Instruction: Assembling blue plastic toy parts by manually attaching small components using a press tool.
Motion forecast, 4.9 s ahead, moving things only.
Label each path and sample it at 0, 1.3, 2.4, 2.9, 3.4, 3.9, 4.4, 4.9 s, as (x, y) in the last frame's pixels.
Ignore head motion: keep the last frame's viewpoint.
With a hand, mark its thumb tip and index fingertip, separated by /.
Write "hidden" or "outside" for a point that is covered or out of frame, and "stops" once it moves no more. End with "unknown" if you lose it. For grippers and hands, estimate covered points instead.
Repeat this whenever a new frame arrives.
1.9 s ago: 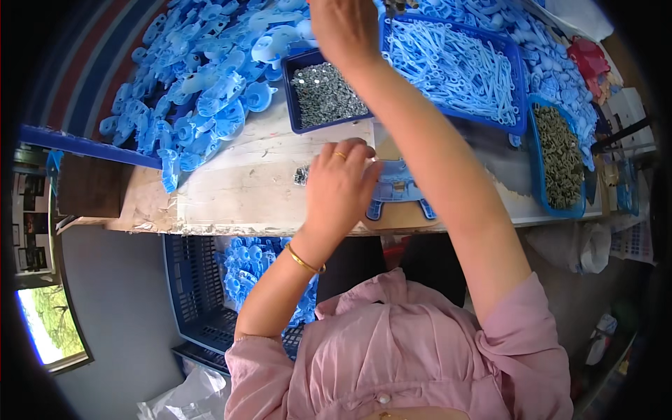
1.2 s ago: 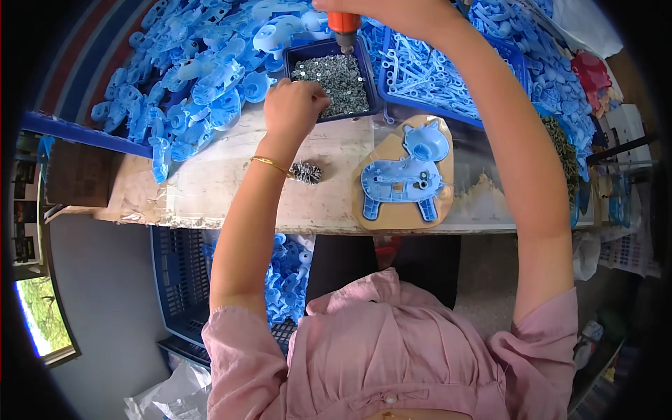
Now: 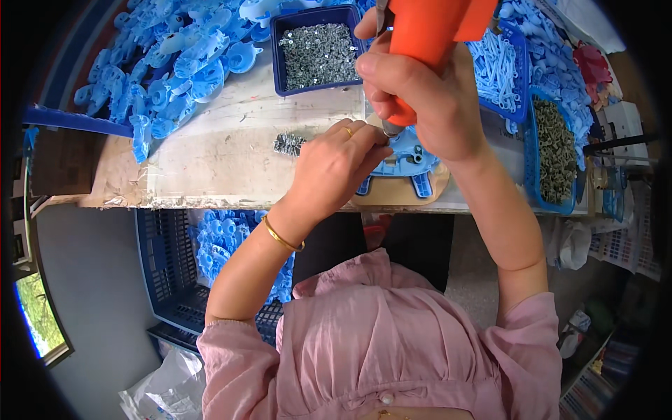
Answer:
orange electric screwdriver: (425, 42) (403, 58) outside stops
black and metal press tool with blue hose: hidden hidden (478, 37) (466, 86) outside stops
blue cat-shaped toy shell: (407, 157) (387, 156) (413, 145) (406, 145) (412, 142) (202, 257) hidden hidden
blue plastic toy leg: hidden hidden hidden hidden hidden hidden (480, 132) (431, 178)
left hand: (387, 152)/(377, 146) (380, 174)/(361, 126) (401, 185)/(406, 167) (403, 181)/(406, 167) (403, 180)/(405, 168) (200, 270)/(184, 240) (422, 202)/(455, 164) (409, 209)/(442, 181)
right hand: (367, 59)/(367, 19) (344, 90)/(346, 76) unknown

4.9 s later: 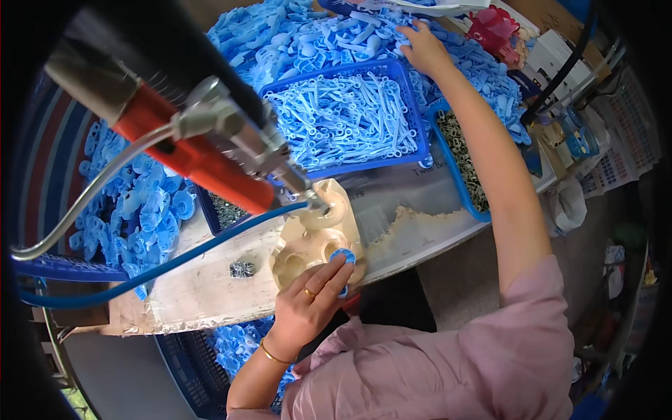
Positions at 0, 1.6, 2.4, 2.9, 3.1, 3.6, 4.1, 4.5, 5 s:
blue cat-shaped toy shell: hidden (206, 254) (325, 227) (323, 241) (321, 241) (324, 237) (316, 235) stops
blue plastic toy leg: (342, 262) (314, 291) (334, 276) (344, 269) stops
thin blue rod with ring end: hidden hidden hidden hidden hidden (375, 138) (317, 240) (327, 248) (341, 258)
small metal spring: hidden hidden hidden hidden hidden hidden hidden (456, 133) (367, 231)
left hand: (338, 293)/(347, 265) (179, 311)/(179, 302) (301, 288)/(276, 249) (296, 287)/(278, 256) (300, 282)/(285, 253) (311, 266)/(300, 235) (311, 252)/(316, 237) (320, 262)/(326, 247) (338, 263)/(332, 259)
right hand: (400, 43)/(393, 27) (288, 288)/(266, 280) (334, 269)/(320, 262) (328, 161)/(325, 153) (323, 112)/(319, 99) (363, 134)/(359, 126) (447, 134)/(439, 123) (458, 132)/(463, 125) (360, 245)/(356, 238)

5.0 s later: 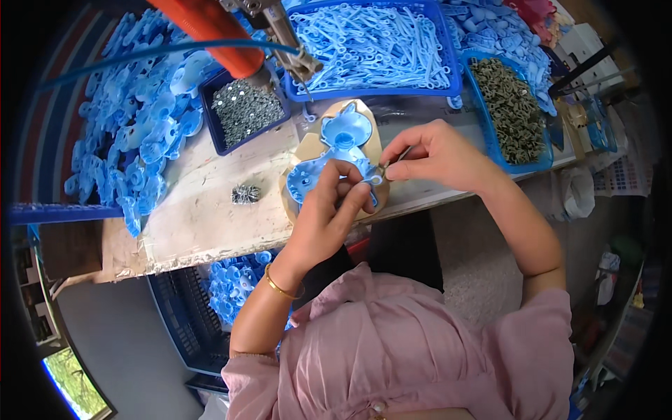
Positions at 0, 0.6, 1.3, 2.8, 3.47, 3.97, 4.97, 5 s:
orange electric screwdriver: (215, 29) (215, 29) (215, 29) hidden (263, 47) (284, 53) (290, 84) (290, 86)
blue cat-shaped toy shell: (331, 163) (331, 163) (337, 170) (311, 179) (311, 179) (311, 179) (310, 185) (310, 187)
thin blue rod with ring end: (370, 180) (361, 187) (325, 171) (311, 179) (311, 179) (311, 179) hidden hidden
small metal spring: (399, 156) (368, 179) hidden hidden hidden hidden hidden hidden
left hand: (363, 187)/(356, 183) (362, 194)/(355, 185) (319, 189)/(303, 162) (253, 129)/(242, 127) (251, 115)/(245, 117) (313, 155)/(302, 149) (323, 196)/(286, 150) (325, 198)/(286, 149)
right hand: (390, 170)/(385, 163) (367, 176)/(370, 182) (354, 166)/(350, 152) (196, 25)/outside (210, 88)/(213, 44) (207, 103)/(212, 74) (241, 144)/(242, 126) (243, 144)/(243, 127)

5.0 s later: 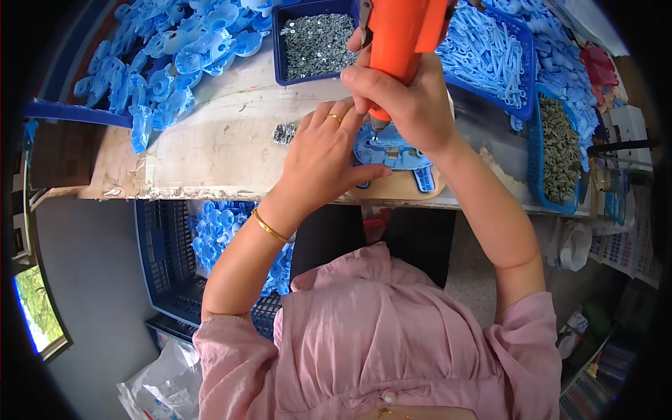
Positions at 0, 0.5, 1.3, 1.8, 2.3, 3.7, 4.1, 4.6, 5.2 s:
orange electric screwdriver: (401, 42) (400, 49) outside stops
black and metal press tool with blue hose: hidden hidden hidden (479, 71) (471, 81) outside stops
blue cat-shaped toy shell: (391, 149) (382, 149) (411, 141) (412, 138) (413, 137) hidden hidden hidden hidden
blue plastic toy leg: hidden hidden hidden hidden hidden hidden (560, 75) (397, 146) (365, 163)
blue plastic toy leg: hidden hidden hidden hidden hidden hidden (572, 79) (445, 141) (422, 169)
left hand: (381, 167)/(361, 102) (379, 167)/(364, 112) (394, 184)/(399, 155) (403, 175)/(408, 155) (404, 175)/(408, 163) (400, 230)/(411, 209) (426, 213)/(439, 188) (394, 169)/(393, 138) (367, 156)/(364, 123)

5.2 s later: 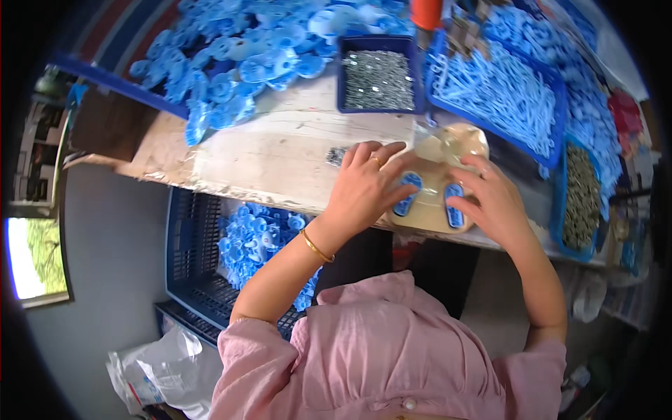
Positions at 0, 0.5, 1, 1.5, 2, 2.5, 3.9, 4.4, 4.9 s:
blue cat-shaped toy shell: hidden hidden (394, 140) (437, 168) (436, 173) (427, 178) (440, 171) stops
thin blue rod with ring end: hidden hidden hidden hidden hidden hidden (470, 196) (458, 189) (473, 202)
small metal spring: hidden hidden hidden hidden hidden hidden hidden (577, 172) (482, 191)
left hand: (407, 187)/(408, 157) (270, 84)/(278, 73) (388, 199)/(417, 170) (397, 206)/(403, 157) (397, 207)/(413, 158) (392, 208)/(410, 166) (460, 205)/(462, 196) (452, 191)/(455, 187) (473, 207)/(466, 194)
right hand: (454, 203)/(456, 179) (450, 198)/(447, 187) (492, 162)/(488, 154) (439, 207)/(427, 192) (441, 212)/(422, 197) (439, 194)/(432, 185) (490, 197)/(486, 185) (578, 177)/(578, 172) (485, 196)/(480, 186)

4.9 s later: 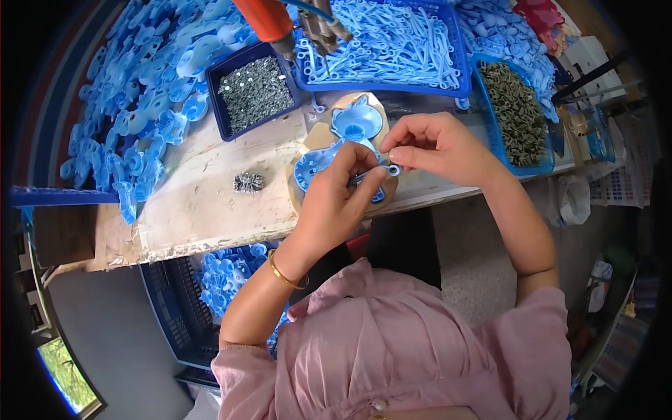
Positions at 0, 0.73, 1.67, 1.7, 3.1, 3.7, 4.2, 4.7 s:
orange electric screwdriver: (266, 19) (266, 19) (266, 19) (266, 19) (283, 18) (298, 30) (319, 43) (314, 61)
blue cat-shaped toy shell: (338, 152) (338, 152) (341, 163) (341, 162) (331, 165) stops
thin blue rod with ring end: (382, 170) (338, 162) (341, 165) (341, 164) (329, 164) (329, 164) hidden hidden
left hand: (382, 175)/(372, 165) (345, 182)/(328, 151) (323, 176)/(315, 171) (322, 175)/(315, 171) (266, 100)/(258, 99) (307, 132)/(297, 127) (330, 152)/(322, 148) (335, 178)/(313, 158)
right hand: (391, 159)/(383, 152) (364, 162)/(359, 150) (364, 158)/(364, 150) (364, 155)/(365, 147) (248, 44)/outside (231, 64)/(236, 36) (245, 70)/(248, 43) (253, 125)/(250, 106)

